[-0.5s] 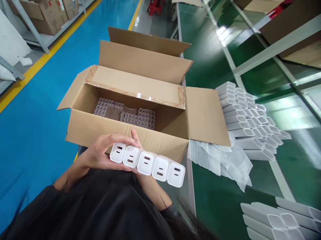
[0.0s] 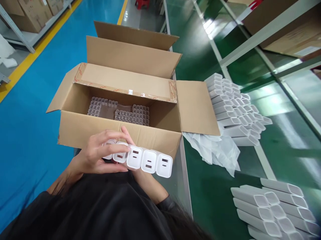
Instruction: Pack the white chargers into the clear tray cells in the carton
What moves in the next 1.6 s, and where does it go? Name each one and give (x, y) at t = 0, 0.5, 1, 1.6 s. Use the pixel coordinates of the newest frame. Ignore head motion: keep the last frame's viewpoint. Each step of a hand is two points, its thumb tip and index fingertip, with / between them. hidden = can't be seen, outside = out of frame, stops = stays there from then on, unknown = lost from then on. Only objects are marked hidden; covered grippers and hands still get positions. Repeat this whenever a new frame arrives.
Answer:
row of five white chargers: (134, 157) (131, 154) (127, 151) (133, 130)
left hand: (128, 166)/(130, 149) (124, 157)/(128, 153) (125, 156)/(132, 153) (115, 140)/(119, 131)

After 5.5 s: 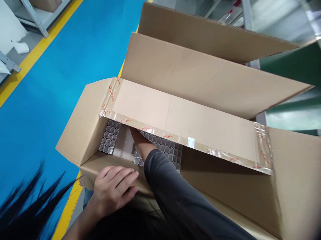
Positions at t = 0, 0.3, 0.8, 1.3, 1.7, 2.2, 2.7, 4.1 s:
row of five white chargers: hidden (140, 141) outside outside outside outside outside outside

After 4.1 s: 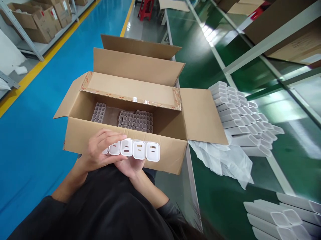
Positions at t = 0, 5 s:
left hand: (128, 157)/(127, 137) (104, 124)/(107, 121)

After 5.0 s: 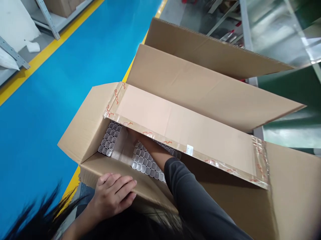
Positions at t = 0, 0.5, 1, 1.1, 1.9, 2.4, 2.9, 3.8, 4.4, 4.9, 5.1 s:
row of three white chargers: hidden hidden hidden (147, 161) (241, 195) (227, 198) (228, 202) (225, 206) (163, 174) hidden hidden
left hand: (132, 189)/(136, 181) (132, 188)/(136, 181) (129, 189)/(133, 182) (131, 192)/(134, 179) (246, 217)/(275, 195) (227, 221)/(272, 199) (229, 220)/(277, 210) (224, 238)/(306, 220) (181, 115)/(187, 101) (169, 106)/(166, 103) (170, 107)/(166, 104)

